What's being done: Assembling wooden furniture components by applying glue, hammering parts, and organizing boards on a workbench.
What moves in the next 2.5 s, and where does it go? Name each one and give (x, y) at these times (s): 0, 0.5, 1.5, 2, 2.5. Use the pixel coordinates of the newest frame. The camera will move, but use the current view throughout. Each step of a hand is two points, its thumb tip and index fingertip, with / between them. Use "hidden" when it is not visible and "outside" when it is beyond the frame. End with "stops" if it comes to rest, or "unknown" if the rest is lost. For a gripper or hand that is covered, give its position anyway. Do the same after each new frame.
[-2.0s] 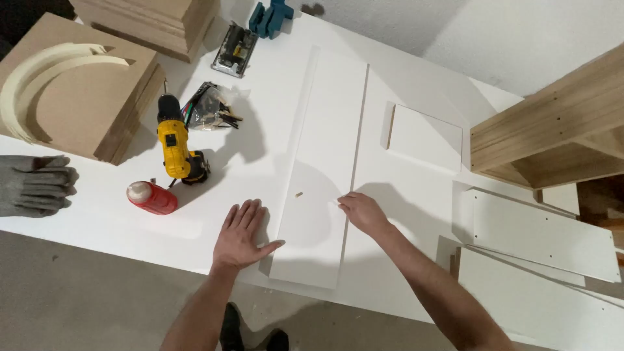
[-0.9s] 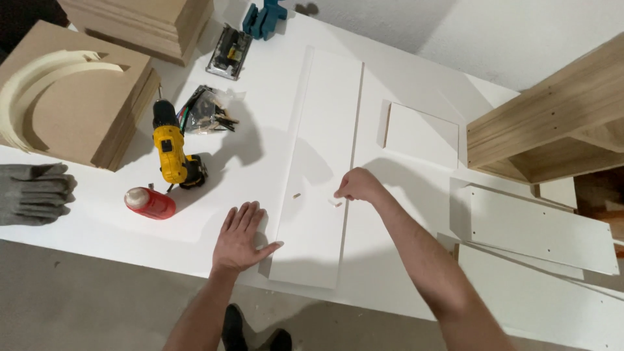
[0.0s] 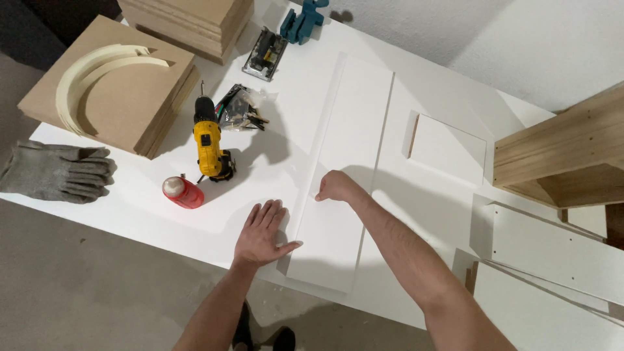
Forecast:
long white board: (346, 166) (346, 166) (299, 167) (322, 148) (322, 148)
long white board with two holes: (556, 320) (556, 320) (556, 320) (556, 320) (560, 339)
left hand: (300, 246)/(284, 210) (298, 247)/(283, 211) (241, 268)/(237, 227) unknown
right hand: (316, 199)/(321, 194) (314, 197)/(320, 198) (298, 246)/(298, 239) (343, 299)/(336, 302) outside

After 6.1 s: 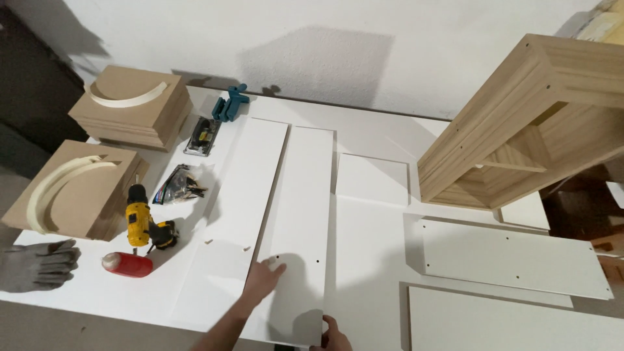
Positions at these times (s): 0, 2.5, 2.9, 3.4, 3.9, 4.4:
red glue bottle: (128, 264) (128, 264) (128, 264) (128, 264) (167, 293) (350, 300)
left hand: (286, 265)/(273, 262) (151, 336)/(156, 334) (216, 343)/(218, 344) outside outside (199, 203)/(200, 200)
right hand: (309, 346)/(325, 317) (220, 222)/(222, 217) (205, 350)/(213, 348) (148, 263)/(143, 287) (173, 284)/(166, 282) (359, 294)/(353, 285)

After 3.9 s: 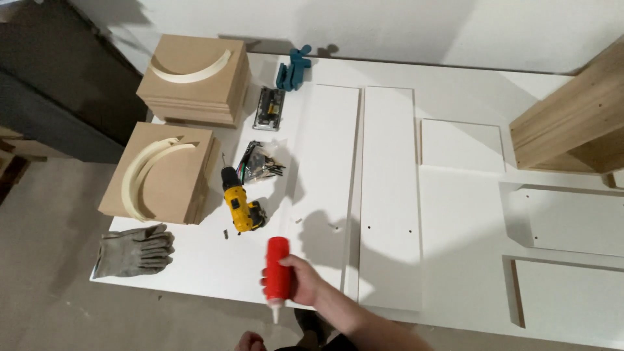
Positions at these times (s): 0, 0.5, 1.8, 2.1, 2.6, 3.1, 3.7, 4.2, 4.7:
red glue bottle: (278, 273) (473, 276) (512, 205) (464, 210) (404, 208) stops
left hand: (261, 335)/(263, 335) (270, 177)/(270, 173) (334, 251)/(326, 259) (335, 251)/(332, 259) stops
right hand: (281, 263)/(269, 261) (481, 269)/(464, 258) (485, 209)/(505, 188) (433, 213)/(453, 194) (401, 198)/(409, 192) (392, 199)/(400, 195) (390, 198)/(401, 195) (389, 198)/(400, 194) (396, 196)/(401, 194)

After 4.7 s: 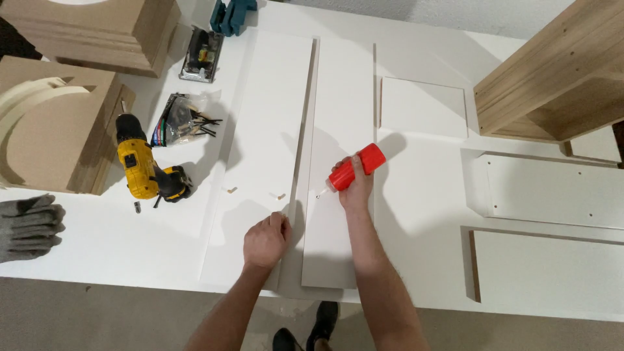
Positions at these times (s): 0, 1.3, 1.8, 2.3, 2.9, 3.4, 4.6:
red glue bottle: (356, 168) (404, 174) (427, 191) (432, 190) stops
small wooden dowel: hidden hidden (286, 209) (304, 219) (325, 227) (321, 194) (331, 197)
left hand: (282, 222)/(278, 227) (281, 220)/(278, 227) (280, 221)/(275, 227) (300, 223)/(297, 222) (323, 223)/(322, 226) (294, 278)/(303, 277) (349, 253)/(343, 246)
right hand: (353, 155)/(359, 155) (397, 161)/(409, 159) (443, 182)/(430, 181) (438, 183)/(422, 186) (329, 222)/(330, 226) (323, 192)/(326, 197) (366, 232)/(362, 232)

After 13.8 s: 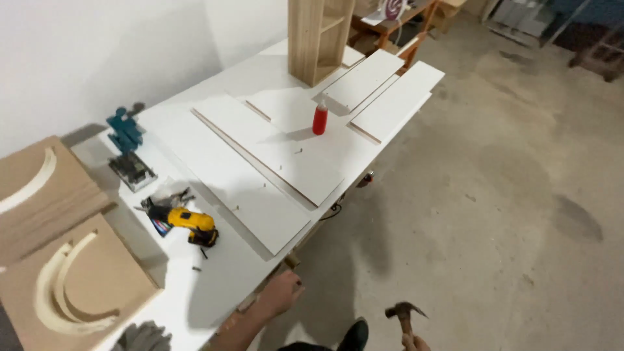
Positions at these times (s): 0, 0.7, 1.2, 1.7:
claw hammer with wooden handle: (407, 330) (362, 169) (326, 146) (325, 145)
left hand: (303, 288)/(299, 288) (328, 184)/(319, 176) (325, 161)/(309, 159) (328, 162)/(312, 158)
right hand: (402, 321)/(400, 335) (353, 168)/(355, 168) (321, 146)/(320, 147) (320, 145)/(318, 147)

